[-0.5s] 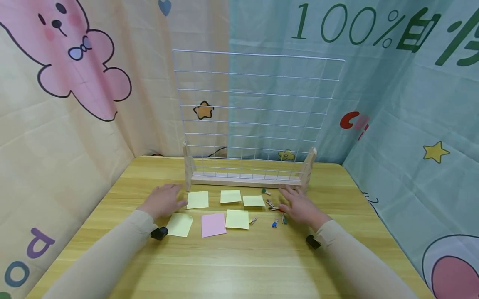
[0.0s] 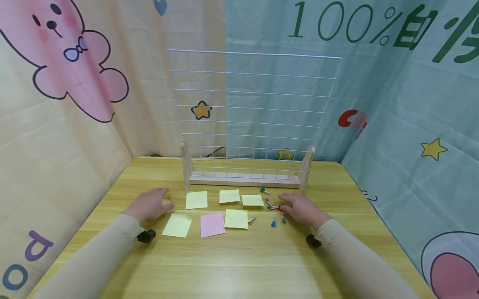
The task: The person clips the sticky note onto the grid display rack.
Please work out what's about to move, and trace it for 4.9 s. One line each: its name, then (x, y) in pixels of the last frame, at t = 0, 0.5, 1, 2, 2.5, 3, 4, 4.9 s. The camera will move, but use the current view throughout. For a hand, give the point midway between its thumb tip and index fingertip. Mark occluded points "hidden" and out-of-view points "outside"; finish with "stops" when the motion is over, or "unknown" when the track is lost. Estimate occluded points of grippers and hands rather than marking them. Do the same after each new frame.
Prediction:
yellow sticky note: (156, 205) (156, 205) (158, 206) (157, 207) (158, 205) (159, 205) (164, 197) (183, 175)
small wooden clip with red heart: (281, 208) (281, 208) (281, 208) (280, 209) (282, 211) (282, 210) (277, 198) (262, 181)
left hand: (168, 199) (155, 207) (152, 205) (149, 200) (150, 199) (151, 198) (157, 187) (173, 168)
right hand: (277, 202) (278, 207) (278, 211) (277, 211) (279, 213) (280, 212) (274, 200) (258, 182)

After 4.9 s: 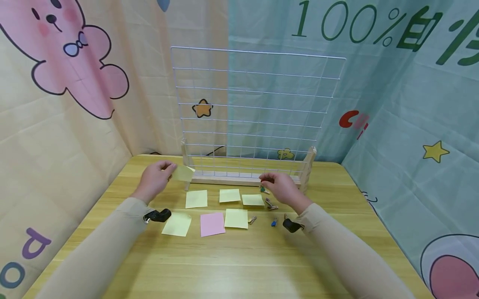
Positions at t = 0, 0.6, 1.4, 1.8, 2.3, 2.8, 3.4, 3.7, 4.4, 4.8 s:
yellow sticky note: (183, 174) (194, 158) (204, 146) (206, 145) (207, 143) (208, 136) (209, 136) (210, 139) (211, 143) (211, 143)
small wooden clip with red heart: (263, 181) (247, 166) (225, 146) (220, 138) (217, 134) (217, 127) (218, 126) (217, 129) (216, 132) (217, 132)
left hand: (173, 167) (183, 151) (192, 139) (193, 136) (194, 134) (194, 128) (197, 127) (198, 130) (198, 134) (199, 135)
right hand: (259, 182) (245, 166) (225, 145) (219, 138) (218, 133) (216, 126) (217, 125) (217, 128) (216, 131) (217, 132)

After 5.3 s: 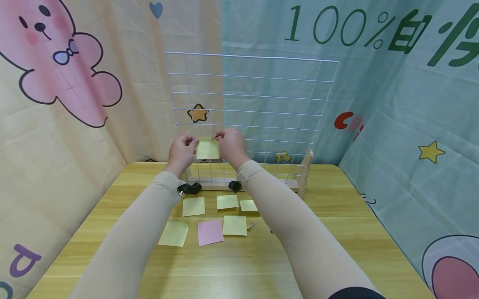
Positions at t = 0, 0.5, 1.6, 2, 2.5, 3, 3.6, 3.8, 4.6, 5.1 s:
left hand: (195, 141) (196, 141) (195, 141) (196, 142) (195, 142) (195, 142) (195, 142) (195, 142) (192, 144) (192, 151)
right hand: (214, 137) (213, 136) (212, 136) (212, 135) (213, 134) (214, 136) (216, 136) (216, 137) (224, 145) (237, 154)

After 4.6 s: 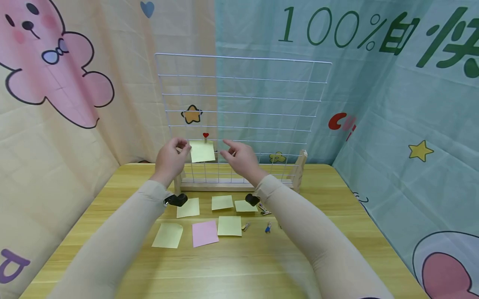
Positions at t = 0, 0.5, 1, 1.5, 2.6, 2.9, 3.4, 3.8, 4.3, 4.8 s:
left hand: (186, 145) (186, 151) (184, 163) (184, 175) (186, 192) (185, 197) (186, 203) (185, 207) stops
right hand: (219, 146) (232, 154) (246, 165) (258, 174) (269, 192) (271, 199) (272, 209) (274, 216) (276, 223) (278, 224)

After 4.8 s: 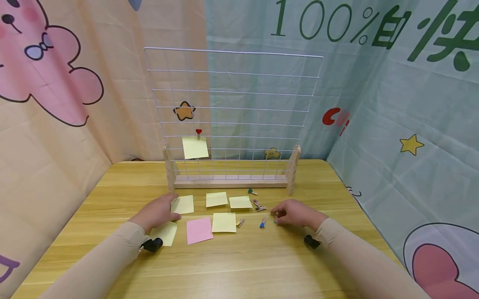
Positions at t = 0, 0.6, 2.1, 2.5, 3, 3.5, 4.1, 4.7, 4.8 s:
yellow sticky note: (182, 204) (182, 204) (183, 205) (183, 204) (185, 203) (187, 200) (191, 194) (198, 189) (200, 187)
small wooden clip with green ornament: (275, 219) (277, 219) (277, 217) (277, 215) (279, 210) (278, 206) (274, 198) (273, 193) (273, 192)
left hand: (177, 207) (176, 207) (177, 201) (177, 199) (178, 199) (181, 194) (184, 188) (191, 183) (192, 182)
right hand: (272, 220) (275, 221) (278, 220) (279, 218) (275, 212) (274, 209) (271, 200) (268, 197) (267, 195)

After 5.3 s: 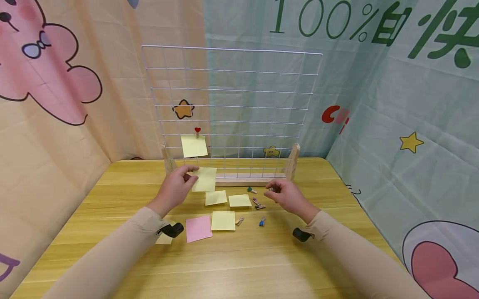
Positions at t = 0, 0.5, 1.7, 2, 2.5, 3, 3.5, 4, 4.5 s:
yellow sticky note: (204, 179) (207, 171) (210, 152) (209, 149) (211, 148) stops
small wooden clip with green ornament: (272, 189) (271, 187) (260, 173) (257, 167) (252, 160) (244, 151) (236, 142) (230, 138) (226, 135)
left hand: (196, 174) (199, 166) (200, 147) (200, 145) (202, 143) stops
right hand: (264, 193) (262, 192) (260, 173) (258, 167) (252, 160) (244, 151) (236, 142) (230, 138) (225, 134)

